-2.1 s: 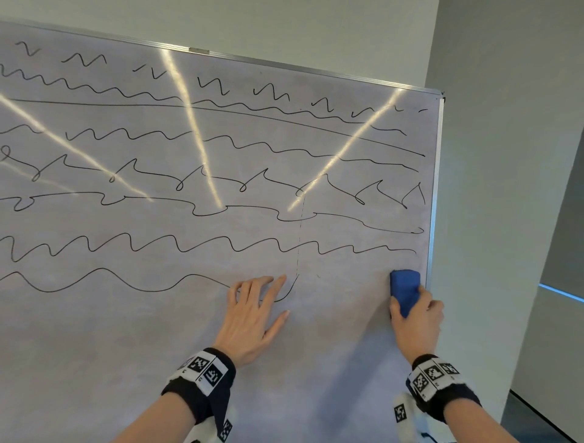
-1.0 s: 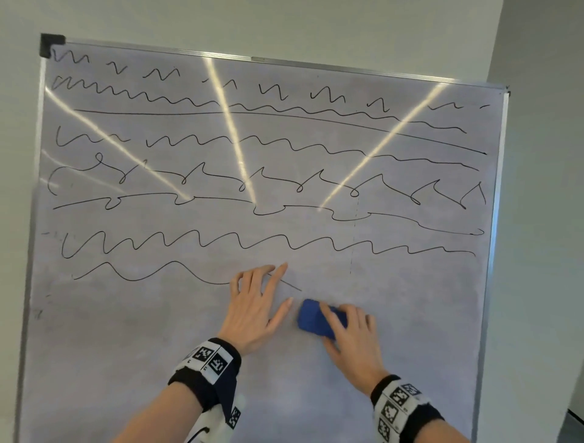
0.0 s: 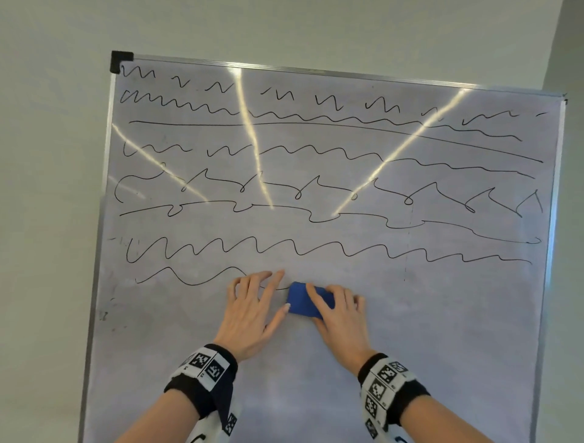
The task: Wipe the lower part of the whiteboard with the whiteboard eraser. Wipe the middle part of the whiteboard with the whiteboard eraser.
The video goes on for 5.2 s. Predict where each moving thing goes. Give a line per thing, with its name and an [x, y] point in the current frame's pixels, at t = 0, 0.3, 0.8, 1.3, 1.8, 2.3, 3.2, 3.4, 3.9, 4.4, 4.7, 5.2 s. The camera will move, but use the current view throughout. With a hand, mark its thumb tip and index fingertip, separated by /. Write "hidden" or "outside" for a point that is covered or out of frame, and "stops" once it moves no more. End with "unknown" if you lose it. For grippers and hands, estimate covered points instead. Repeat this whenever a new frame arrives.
blue whiteboard eraser: [311, 301] [344, 287] [316, 286] [315, 297] [308, 292] [263, 281] [209, 282] [183, 278] [170, 283] [167, 285] [158, 292] [135, 253]
left hand: [285, 301]/[279, 273] [272, 300]/[269, 271] [251, 302]/[251, 274] [295, 316]/[301, 284] [291, 302]/[322, 283] [255, 294]/[273, 266] [192, 295]/[221, 271] [165, 305]/[189, 266] [151, 298]/[184, 273] [148, 307]/[172, 271] [138, 323]/[159, 278] [139, 277]/[131, 240]
right hand: [315, 325]/[312, 288] [344, 309]/[349, 274] [318, 308]/[320, 272] [323, 318]/[320, 281] [362, 276]/[368, 243] [293, 274]/[298, 246] [255, 260]/[264, 233] [241, 261]/[250, 235] [223, 266]/[232, 242] [203, 262]/[211, 239] [188, 266]/[197, 244] [185, 266]/[193, 244]

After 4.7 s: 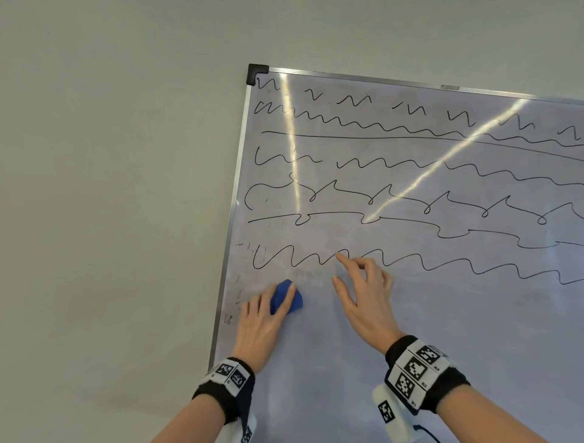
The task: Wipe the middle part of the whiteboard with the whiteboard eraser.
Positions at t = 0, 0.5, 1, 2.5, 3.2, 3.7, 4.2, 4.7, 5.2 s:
blue whiteboard eraser: [283, 300] [261, 260] [278, 269] [334, 265] [329, 250] [353, 250] [381, 260] [425, 262] [454, 275]
left hand: [262, 329]/[287, 286] [262, 283]/[260, 247] [269, 294]/[279, 253] [317, 277]/[340, 250] [330, 275]/[329, 236] [350, 270]/[352, 235] [379, 277]/[388, 246] [409, 281]/[435, 249] [440, 290]/[466, 264]
right hand: [338, 278]/[338, 255] [335, 277]/[333, 255] [338, 281]/[337, 259] [405, 271]/[402, 250] [456, 276]/[447, 253] [486, 280]/[473, 255] [508, 285]/[497, 261] [548, 291]/[541, 267] [558, 291]/[551, 269]

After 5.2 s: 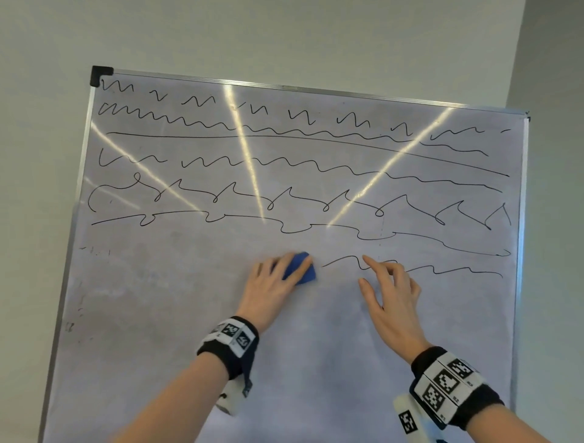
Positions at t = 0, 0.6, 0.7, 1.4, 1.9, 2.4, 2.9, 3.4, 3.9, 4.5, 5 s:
blue whiteboard eraser: [295, 269] [289, 277] [283, 278] [385, 271] [331, 270] [396, 266] [471, 281] [470, 284] [438, 285] [473, 290] [491, 281]
left hand: [283, 286]/[304, 258] [272, 297]/[284, 252] [267, 299]/[279, 255] [314, 291]/[309, 259] [332, 274]/[322, 243] [347, 276]/[336, 246] [367, 279]/[357, 248] [412, 282]/[400, 251] [420, 285]/[407, 255] [435, 289]/[421, 258] [422, 291]/[409, 261]
right hand: [364, 279]/[364, 258] [309, 305]/[305, 263] [300, 304]/[293, 265] [382, 293]/[383, 258] [336, 286]/[326, 260] [394, 280]/[399, 254] [460, 294]/[481, 270] [458, 299]/[479, 276] [433, 302]/[448, 276] [463, 306]/[485, 282] [479, 291]/[503, 274]

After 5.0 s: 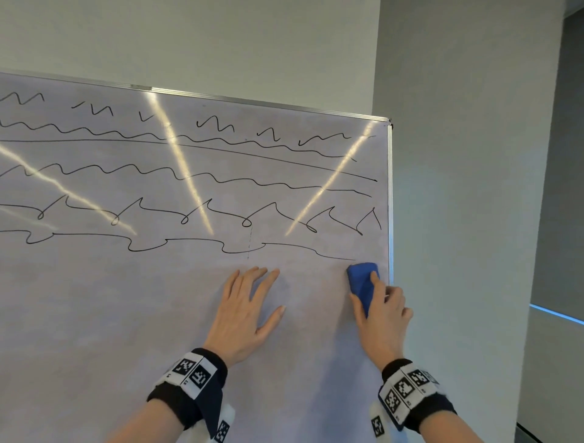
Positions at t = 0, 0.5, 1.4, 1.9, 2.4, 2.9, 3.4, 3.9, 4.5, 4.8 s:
blue whiteboard eraser: [366, 287] [346, 282] [293, 270] [260, 276] [235, 265] [209, 259] [165, 252] [119, 243] [54, 248] [86, 247]
left hand: [280, 306]/[275, 273] [270, 295]/[263, 263] [214, 297]/[213, 262] [172, 302]/[175, 267] [128, 301]/[135, 265] [76, 296]/[86, 260] [17, 295]/[31, 257] outside outside outside
right hand: [355, 298]/[376, 279] [337, 298]/[353, 272] [288, 288]/[302, 262] [256, 296]/[265, 265] [229, 286]/[238, 255] [204, 281]/[209, 248] [164, 274]/[162, 241] [122, 267]/[114, 231] [63, 273]/[43, 239] [94, 271]/[79, 238]

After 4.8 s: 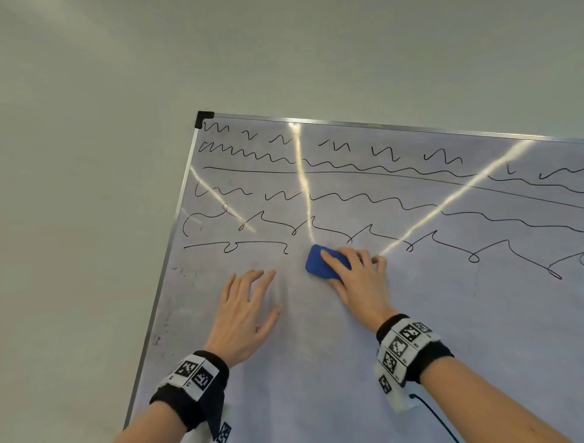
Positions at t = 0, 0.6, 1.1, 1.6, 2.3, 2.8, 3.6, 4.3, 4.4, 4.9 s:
blue whiteboard eraser: [328, 263] [339, 270] [244, 245] [254, 251] [200, 255] [191, 216] [192, 236] [242, 218] [210, 210] [236, 224]
left hand: [278, 305]/[273, 273] [327, 278]/[342, 255] [246, 259]/[245, 231] [252, 273]/[255, 239] [208, 270]/[200, 240] [204, 229]/[187, 204] [202, 250]/[188, 222] [247, 236]/[236, 205] [222, 225]/[208, 198] [242, 241]/[232, 211]
right hand: [332, 284]/[326, 256] [392, 263]/[400, 233] [354, 249]/[363, 222] [291, 235]/[300, 210] [253, 235]/[261, 210] [259, 240]/[268, 214] [263, 241]/[270, 217] [298, 245]/[307, 218] [301, 244]/[310, 218] [307, 238]/[313, 211]

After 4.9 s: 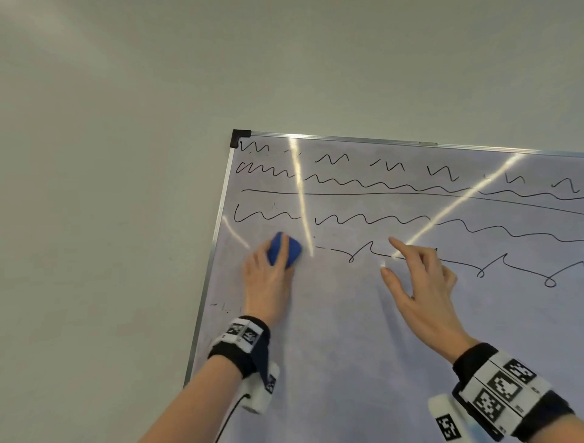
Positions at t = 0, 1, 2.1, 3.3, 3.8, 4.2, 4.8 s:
blue whiteboard eraser: [282, 252] [372, 255] [352, 262] [359, 257] [397, 263] [491, 284] [479, 292]
left hand: [289, 271]/[279, 238] [379, 277]/[366, 242] [369, 279]/[346, 251] [370, 275]/[354, 243] [400, 288]/[398, 248] [475, 315]/[491, 270] [471, 315]/[476, 261]
right hand: [387, 270]/[388, 240] [484, 285]/[482, 252] [546, 311]/[530, 273] [557, 304]/[550, 269] [556, 294]/[559, 261] outside [526, 325]/[506, 282]

